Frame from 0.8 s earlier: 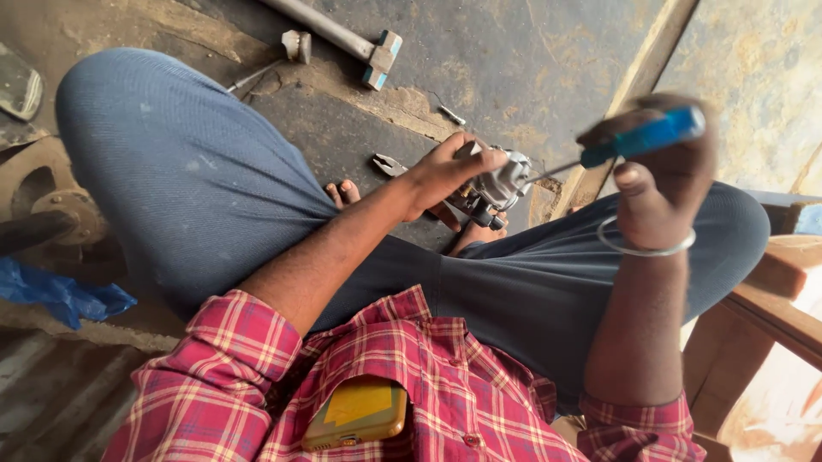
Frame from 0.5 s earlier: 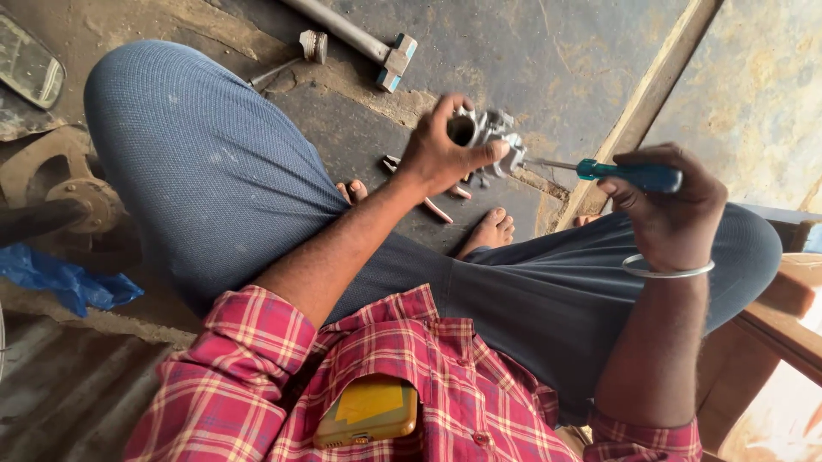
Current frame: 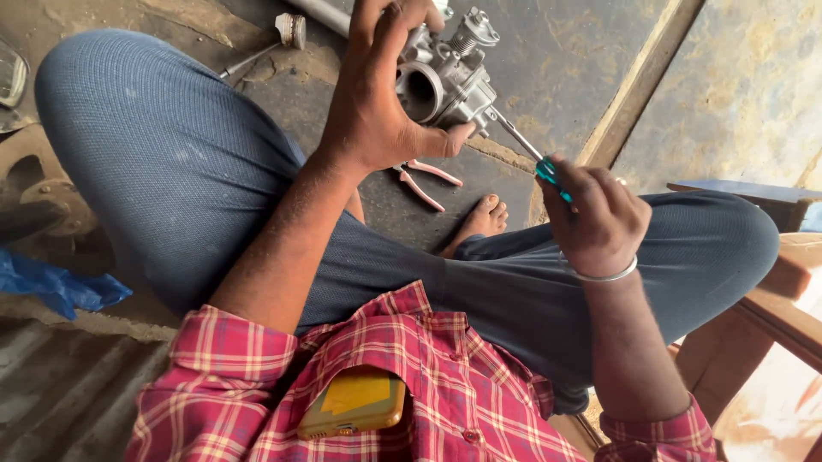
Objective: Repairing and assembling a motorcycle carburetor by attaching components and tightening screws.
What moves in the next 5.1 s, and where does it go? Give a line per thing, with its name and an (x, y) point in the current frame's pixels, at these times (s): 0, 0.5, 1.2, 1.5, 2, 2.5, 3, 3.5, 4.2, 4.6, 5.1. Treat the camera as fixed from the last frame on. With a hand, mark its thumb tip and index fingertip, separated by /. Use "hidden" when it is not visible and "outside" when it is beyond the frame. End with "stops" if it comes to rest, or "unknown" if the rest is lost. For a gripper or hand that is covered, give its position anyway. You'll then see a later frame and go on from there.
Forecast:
silver metal carburetor: (444, 74) (452, 87) (356, 9) (380, 8) (381, 26) (455, 148) (463, 134) (458, 127) (459, 127) (463, 126) (466, 129)
blue-handled screwdriver: (539, 163) (539, 181) (481, 122) (481, 171) (481, 171) (481, 171) (481, 171) (481, 171) (481, 171) (481, 171) hidden
small metal adjusting screw: (450, 98) (450, 98) (450, 98) (464, 99) (493, 103) (543, 109) (502, 161) (500, 158) (492, 149) stops
left hand: (477, 126)/(436, 1) (471, 139)/(445, 38) (306, 25)/outside outside outside (455, 86)/(466, 89) (454, 84)/(460, 80) (454, 79)/(457, 74) (459, 88)/(456, 75) (459, 87)/(456, 75) (467, 93)/(455, 64)
right hand: (540, 172)/(557, 162) (530, 194)/(546, 178) (481, 141)/(490, 115) (440, 114)/(439, 93) (468, 49)/(454, 37) (552, 133)/(542, 126) (516, 177)/(513, 166) (504, 178)/(517, 173) (509, 162)/(509, 158) (501, 163)/(500, 162) (513, 161)/(506, 174)

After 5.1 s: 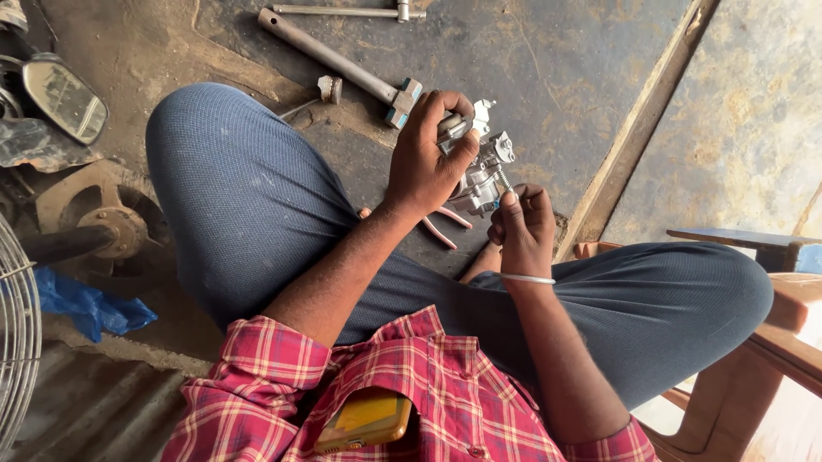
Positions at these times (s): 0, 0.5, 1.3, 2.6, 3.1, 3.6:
silver metal carburetor: (477, 163) (477, 165) (497, 171) (504, 199) stops
small metal adjusting screw: (503, 181) (504, 182) (529, 187) (534, 217) stops
left hand: (477, 134)/(467, 112) (473, 127)/(461, 106) (482, 148)/(471, 129) (495, 169)/(486, 148) (492, 167)/(483, 147) (489, 164)/(481, 146)
right hand: (517, 192)/(511, 204) (523, 188)/(507, 210) (554, 182)/(533, 208) (558, 215)/(540, 229) (562, 215)/(538, 250) (556, 218)/(539, 243)

